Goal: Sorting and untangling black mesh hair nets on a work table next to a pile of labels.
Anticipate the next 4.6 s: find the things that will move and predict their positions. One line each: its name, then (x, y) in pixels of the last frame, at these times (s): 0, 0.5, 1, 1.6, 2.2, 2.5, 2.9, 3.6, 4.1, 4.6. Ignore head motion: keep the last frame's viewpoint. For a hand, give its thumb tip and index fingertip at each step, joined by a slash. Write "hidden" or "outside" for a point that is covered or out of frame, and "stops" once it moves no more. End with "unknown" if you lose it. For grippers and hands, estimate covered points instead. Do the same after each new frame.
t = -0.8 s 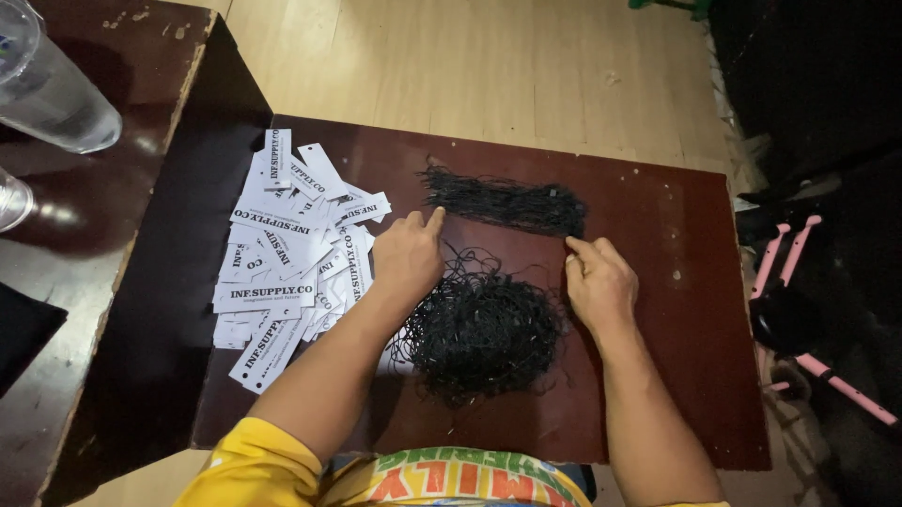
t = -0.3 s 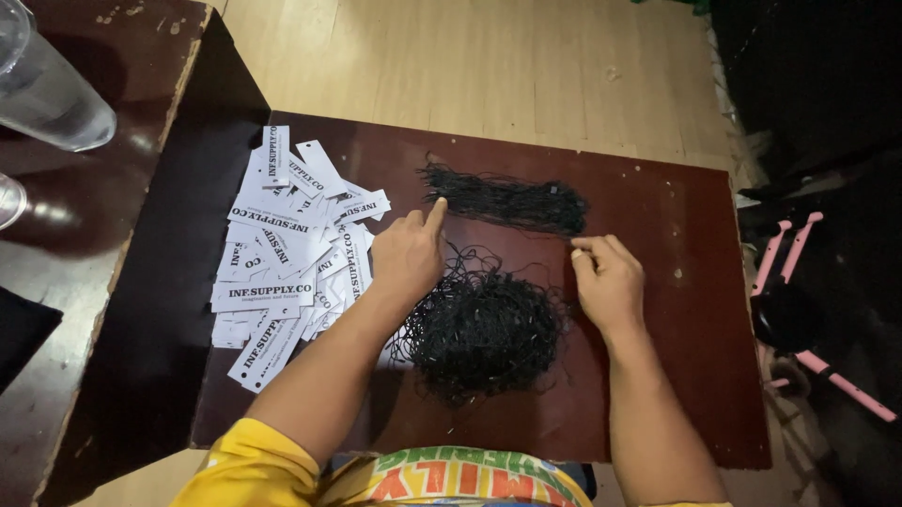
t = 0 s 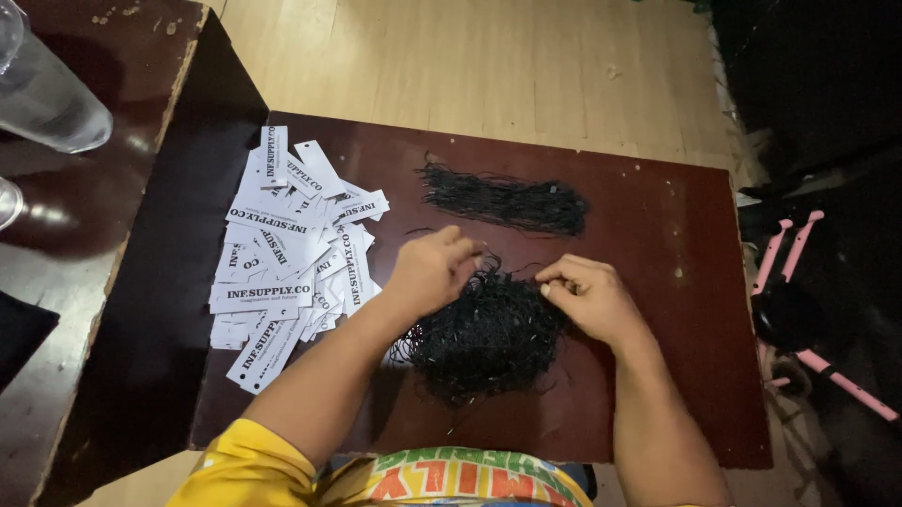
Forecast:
thin black string: hidden hidden hidden (500, 272) (503, 282) (518, 283) (541, 272) (522, 241) (509, 251) (503, 242)
left hand: (479, 262)/(479, 252) (482, 267)/(476, 259) (485, 271)/(491, 258) (484, 257)/(482, 249) (502, 285)/(510, 260) (511, 287)/(511, 251) (508, 296)/(515, 278) (462, 240)/(457, 238) (468, 246)/(455, 249) (439, 227)/(428, 226)
right hand: (549, 290)/(538, 282) (549, 278)/(540, 273) (535, 280)/(523, 273) (516, 282)/(515, 281) (507, 290)/(506, 276) (526, 279)/(528, 273) (568, 252)/(575, 253) (595, 243)/(598, 237) (560, 255)/(556, 253) (572, 250)/(572, 250)

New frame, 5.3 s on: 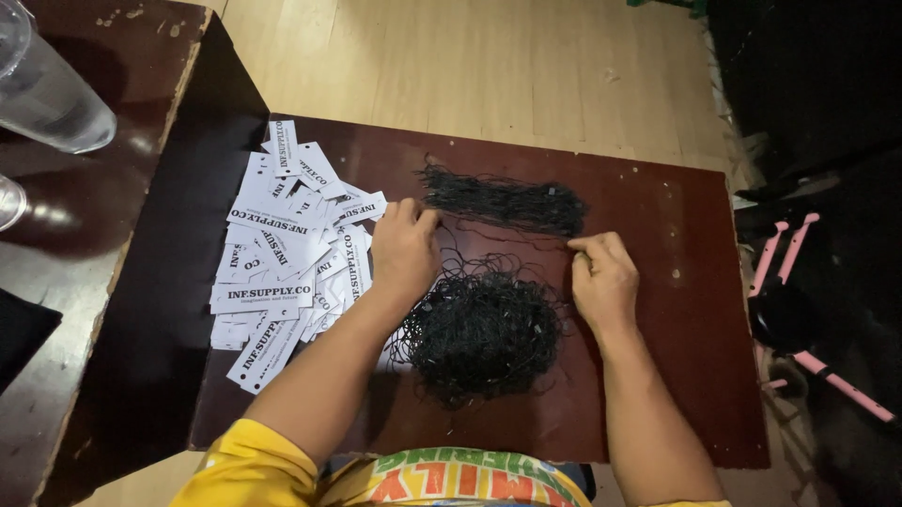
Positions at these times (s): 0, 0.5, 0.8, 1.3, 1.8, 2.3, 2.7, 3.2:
left hand: (430, 225)/(434, 226) (451, 246)/(447, 234) (454, 247)/(446, 222) (454, 248)/(445, 222) (463, 246)/(449, 215) (478, 259)/(474, 246) (490, 277)/(492, 265) (484, 281)/(479, 279)
right hand: (580, 256)/(568, 249) (574, 261)/(562, 254) (570, 261)/(562, 253) (558, 262)/(555, 250) (556, 258)/(562, 240) (527, 281)/(517, 266) (533, 275)/(535, 279) (520, 292)/(514, 287)

